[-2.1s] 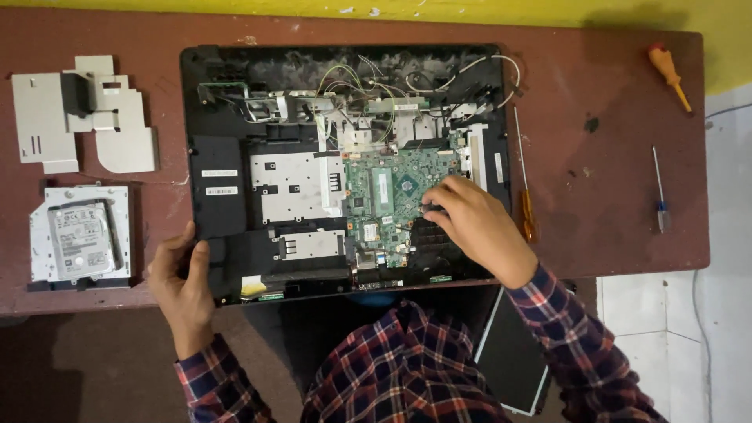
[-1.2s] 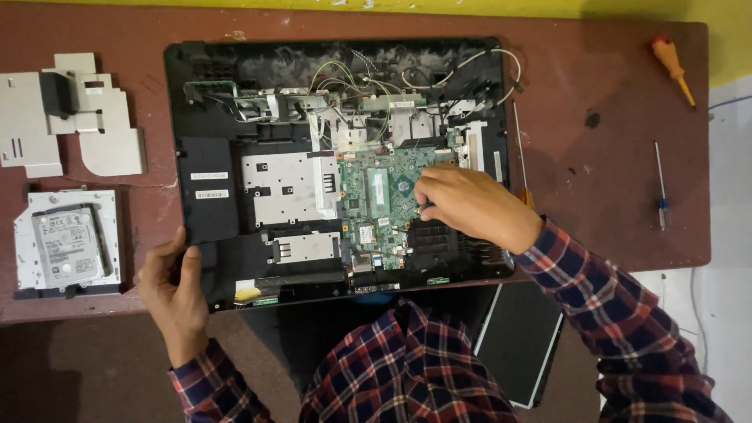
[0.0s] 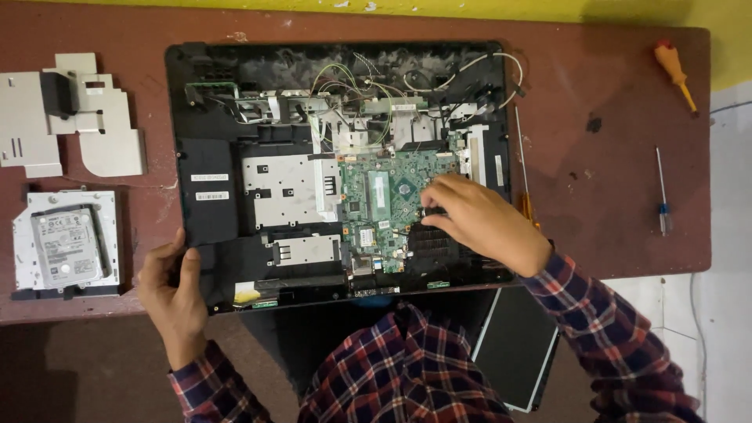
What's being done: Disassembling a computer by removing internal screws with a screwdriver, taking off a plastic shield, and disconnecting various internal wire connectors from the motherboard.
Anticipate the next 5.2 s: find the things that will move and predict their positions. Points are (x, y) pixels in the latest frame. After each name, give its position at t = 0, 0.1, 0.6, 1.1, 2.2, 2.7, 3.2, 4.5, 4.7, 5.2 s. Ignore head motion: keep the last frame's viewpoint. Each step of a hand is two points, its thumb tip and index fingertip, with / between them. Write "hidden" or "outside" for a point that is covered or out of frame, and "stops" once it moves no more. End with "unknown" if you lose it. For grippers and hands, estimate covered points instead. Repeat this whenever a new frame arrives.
silver coin cell battery: (425, 211) (426, 210) (415, 203) (210, 222) (116, 157) stops
left hand: (191, 250)/(186, 242) (193, 250)/(187, 242) (193, 251)/(189, 241) (201, 255)/(193, 242) (178, 267)/(180, 252) (181, 264)/(181, 243) (181, 261)/(177, 241) (342, 228)/(352, 222) (344, 229)/(353, 223) (357, 228)/(353, 230)
right hand: (427, 225)/(430, 211) (427, 219)/(431, 207) (414, 207)/(411, 189) (202, 228)/(195, 226) (123, 175)/(83, 158) (367, 252)/(358, 231) (528, 233)/(542, 219) (511, 222)/(522, 212) (514, 223)/(521, 214) (512, 225)/(530, 214)

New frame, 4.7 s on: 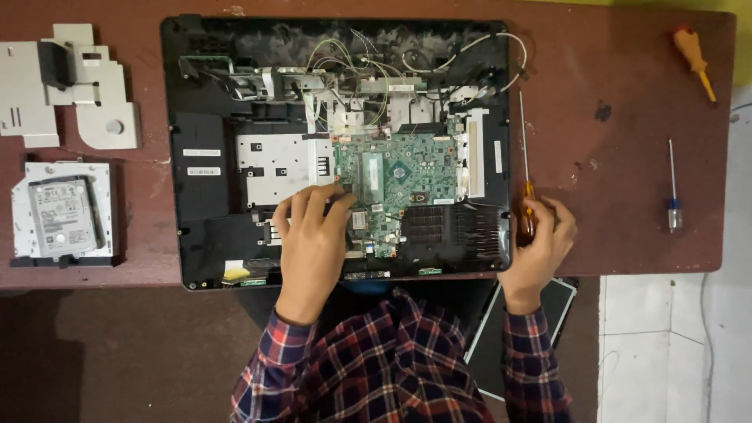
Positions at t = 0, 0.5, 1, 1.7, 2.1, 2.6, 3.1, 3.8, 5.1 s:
left hand: (342, 210)/(351, 204) (356, 210)/(351, 212) (361, 210)/(354, 216) (363, 212)/(357, 219) (361, 206)/(356, 212) (325, 174)/(330, 180) (351, 228)/(347, 212) stops
right hand: (518, 212)/(526, 202) (516, 214)/(536, 203) (518, 214)/(537, 199) (519, 216)/(536, 197) (521, 215)/(536, 199) (531, 211)/(537, 200) (538, 214)/(542, 208) (434, 228)/(439, 223) (382, 236)/(382, 238)

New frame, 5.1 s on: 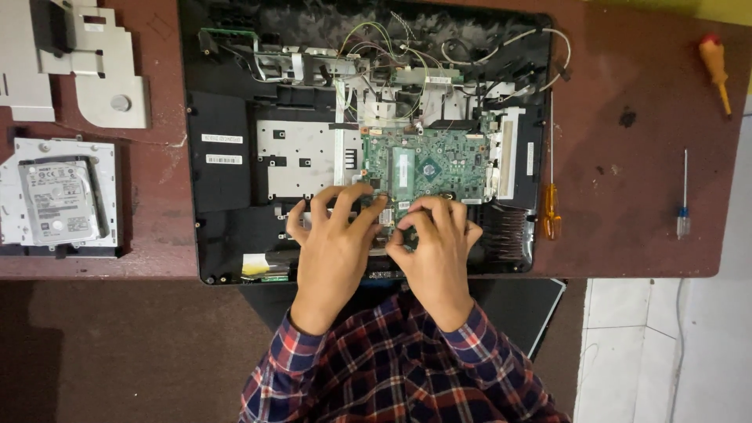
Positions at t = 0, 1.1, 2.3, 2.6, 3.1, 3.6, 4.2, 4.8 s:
long screwdriver with translucent amber handle: (551, 176) (551, 176) (551, 176) (555, 180) (631, 198) (512, 209) (472, 207) (455, 214)
left hand: (376, 225)/(379, 205) (375, 224)/(380, 203) (392, 228)/(384, 199) (391, 228)/(381, 195) stops
right hand: (405, 233)/(408, 236) (404, 242)/(406, 243) (541, 222)/(555, 207) (554, 217)/(565, 213) (658, 229)/(707, 225) (569, 237)/(601, 199) (512, 219)/(525, 176) (468, 234)/(484, 189)

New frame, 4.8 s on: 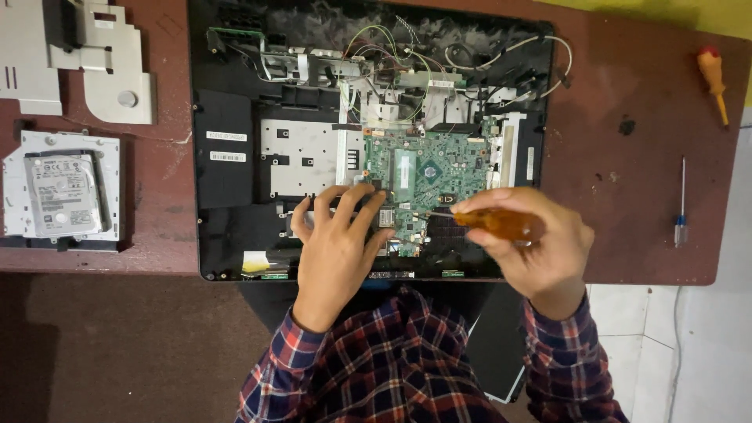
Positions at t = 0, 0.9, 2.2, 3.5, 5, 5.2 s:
long screwdriver with translucent amber handle: (463, 217) (437, 218) (439, 240) (451, 218) (458, 218) (463, 224)
left hand: (392, 228)/(380, 197) (391, 229)/(380, 196) (390, 230)/(379, 199) (389, 230)/(378, 199) (387, 232)/(378, 221) (387, 232)/(379, 221)
right hand: (476, 237)/(492, 193) (435, 224)/(470, 196) (465, 243)/(458, 244) (506, 198)/(435, 236) (498, 207)/(453, 181) (472, 246)/(466, 192)

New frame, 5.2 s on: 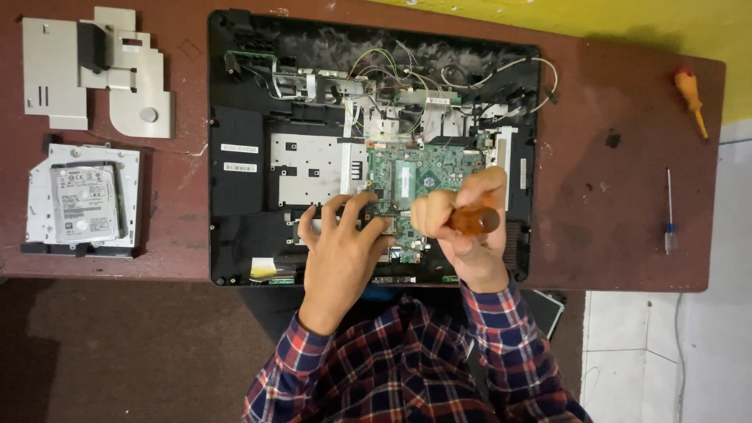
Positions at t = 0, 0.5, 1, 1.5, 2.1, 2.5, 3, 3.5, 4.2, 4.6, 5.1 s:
long screwdriver with translucent amber handle: (462, 221) (452, 213) (442, 225) (433, 234) (446, 221) (445, 223) (452, 232) (462, 220) (440, 217) (450, 222) (447, 230)
right hand: (470, 246)/(464, 197) (471, 218)/(437, 178) (444, 232)/(421, 221) (425, 265)/(468, 232) (443, 234)/(469, 215) (439, 234)/(479, 222) (440, 242)/(508, 227) (464, 231)/(522, 205) (440, 226)/(493, 195) (442, 229)/(509, 204) (437, 234)/(488, 233)

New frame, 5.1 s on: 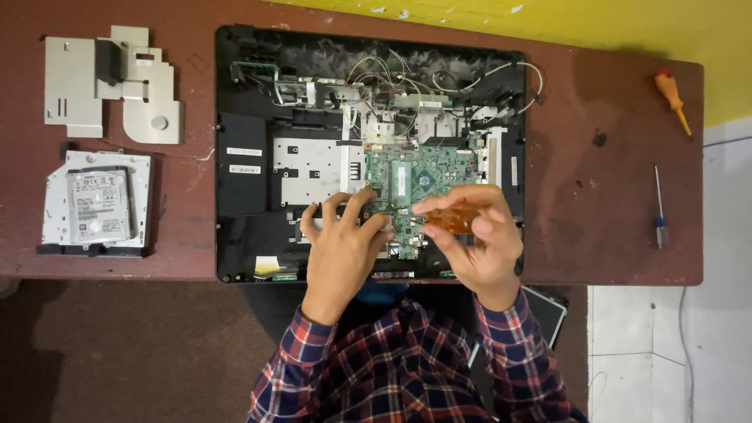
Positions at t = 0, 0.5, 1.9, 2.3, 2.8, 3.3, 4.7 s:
right hand: (428, 225)/(471, 214) (432, 226)/(480, 197) (416, 240)/(456, 214) (434, 223)/(477, 192) (430, 218)/(480, 193) (434, 225)/(477, 182) (437, 218)/(503, 182)

